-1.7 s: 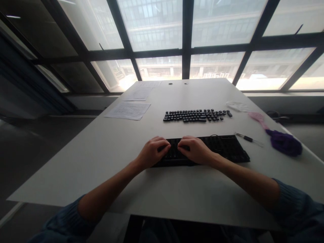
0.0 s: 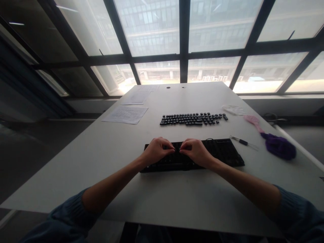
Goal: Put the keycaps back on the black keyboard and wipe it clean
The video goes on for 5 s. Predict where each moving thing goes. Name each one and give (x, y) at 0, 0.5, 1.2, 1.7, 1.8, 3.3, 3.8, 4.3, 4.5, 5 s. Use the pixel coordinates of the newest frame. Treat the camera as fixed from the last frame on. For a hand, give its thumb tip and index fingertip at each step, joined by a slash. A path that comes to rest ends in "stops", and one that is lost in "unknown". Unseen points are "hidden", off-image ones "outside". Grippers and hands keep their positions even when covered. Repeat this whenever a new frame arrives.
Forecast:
small black keycap: (175, 150) (175, 159) (175, 161) hidden hidden hidden hidden hidden hidden hidden
small black keycap: (180, 151) (178, 159) (178, 161) hidden hidden hidden hidden hidden hidden hidden
small black keycap: hidden hidden hidden hidden hidden hidden hidden (187, 124) (188, 124) (183, 145)
small black keycap: hidden hidden hidden hidden hidden hidden hidden (190, 124) (190, 124) (192, 146)
left hand: (175, 151)/(175, 151) (175, 160)/(176, 161) (175, 160)/(174, 166) (176, 160)/(173, 167) (176, 160)/(173, 167) (169, 144)/(170, 147) (186, 124)/(186, 123) (188, 124)/(189, 126) (187, 123)/(187, 126) (182, 146)/(182, 145)
right hand: (180, 151)/(180, 151) (180, 160)/(179, 161) (180, 162)/(181, 165) (180, 161)/(184, 167) (180, 161)/(184, 167) (187, 146)/(187, 149) (196, 122)/(195, 121) (191, 124)/(190, 126) (191, 124)/(190, 127) (193, 146)/(192, 147)

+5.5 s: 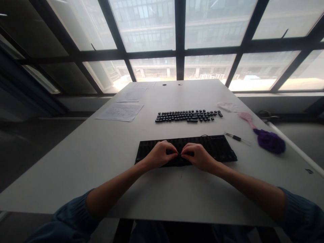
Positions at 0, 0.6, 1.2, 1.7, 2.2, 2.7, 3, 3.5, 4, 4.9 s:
small black keycap: hidden hidden hidden hidden hidden hidden hidden hidden (190, 120) (187, 154)
wide black keycap: (194, 121) (194, 121) (194, 121) (194, 121) (194, 121) (194, 121) (194, 121) (194, 121) (195, 120) (195, 143)
left hand: (177, 155)/(180, 155) (178, 157)/(179, 159) (179, 158)/(179, 160) (180, 157)/(178, 162) (180, 158)/(179, 162) (179, 154)/(179, 158) (174, 141)/(175, 143) (188, 118)/(189, 118) (188, 120)/(190, 122) (187, 154)/(188, 154)
right hand: (183, 156)/(181, 157) (184, 156)/(182, 158) (183, 157)/(185, 161) (183, 157)/(186, 161) (184, 158)/(186, 161) (184, 156)/(185, 159) (197, 131)/(196, 134) (198, 119)/(197, 118) (195, 121)/(194, 122) (200, 147)/(198, 147)

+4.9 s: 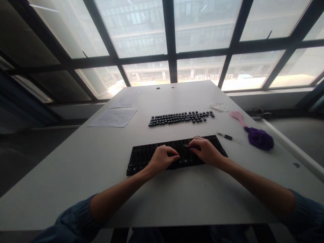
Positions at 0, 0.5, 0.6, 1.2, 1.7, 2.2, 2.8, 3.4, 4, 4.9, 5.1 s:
wide black keycap: (187, 146) (188, 147) (188, 147) (185, 153) (184, 155) (186, 156) (187, 157) (188, 158) (188, 157) hidden hidden
left hand: (180, 157)/(180, 157) (180, 158)/(181, 160) (180, 159)/(181, 161) (181, 158)/(180, 163) (181, 158)/(180, 162) (184, 162)/(187, 157) (184, 162)/(187, 159) (183, 161)/(187, 158) (178, 157)/(184, 154) (192, 120)/(193, 119) (194, 120)/(195, 121)
right hand: (192, 149)/(190, 149) (192, 150)/(190, 149) (192, 150)/(190, 149) (191, 154)/(187, 155) (190, 155)/(187, 158) (190, 156)/(188, 161) (192, 157)/(194, 162) (192, 155)/(196, 161) (193, 153)/(195, 159) (203, 118)/(201, 118) (200, 120)/(198, 120)

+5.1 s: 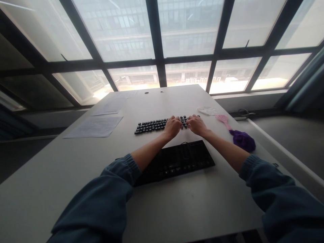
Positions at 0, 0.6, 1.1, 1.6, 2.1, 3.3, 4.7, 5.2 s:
small black keycap: hidden (182, 126) (187, 153) (189, 163) (189, 163) (189, 163) hidden hidden
small black keycap: hidden (185, 126) (191, 139) (198, 159) (197, 160) (198, 159) (198, 161) hidden
left hand: (182, 126)/(183, 127) (182, 128)/(184, 130) (186, 153)/(186, 153) (190, 165)/(190, 164) (189, 164)/(190, 165) (188, 164)/(190, 165) (190, 165)/(189, 169) (189, 163)/(191, 159)
right hand: (188, 126)/(186, 126) (186, 127)/(186, 129) (193, 139)/(192, 140) (199, 160)/(199, 161) (200, 161)/(199, 163) (200, 160)/(199, 162) (201, 163)/(201, 165) (208, 146)/(204, 147)

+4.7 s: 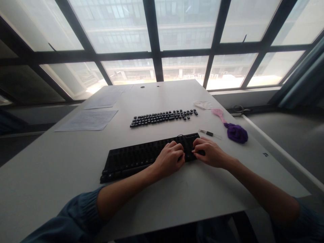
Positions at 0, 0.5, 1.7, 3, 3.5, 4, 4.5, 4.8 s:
left hand: (185, 155)/(183, 160) (183, 153)/(186, 150) (186, 118)/(187, 119) (198, 150)/(199, 151) (200, 151)/(199, 154) (200, 152)/(198, 155) (199, 149)/(201, 148) (197, 150)/(195, 153)
right hand: (195, 154)/(195, 156) (202, 138)/(199, 138) (189, 117)/(187, 118) (201, 148)/(201, 150) (202, 149)/(202, 152) (202, 151)/(203, 153) (205, 129)/(203, 130) (200, 113)/(199, 113)

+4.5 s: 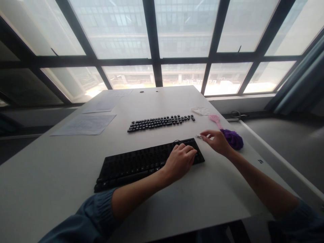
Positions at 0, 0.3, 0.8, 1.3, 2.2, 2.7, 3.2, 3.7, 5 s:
long black keycap: (193, 119) (193, 119) (194, 118) (196, 144) (197, 146) (195, 146) (195, 146) (195, 146) hidden
left hand: (195, 156)/(197, 154) (193, 156)/(191, 159) (178, 157)/(178, 161) (183, 162)/(185, 161) (183, 162)/(183, 164) (183, 163)/(183, 163) (183, 163)/(183, 164) (183, 163)/(184, 164) (174, 122)/(174, 122)
right hand: (201, 136)/(200, 136) (196, 119)/(196, 119) (195, 119)/(194, 118) (199, 147)/(197, 143) (198, 149)/(197, 147) (198, 149)/(197, 146) (196, 148)/(198, 146) (195, 148)/(199, 145) (183, 123)/(182, 122)

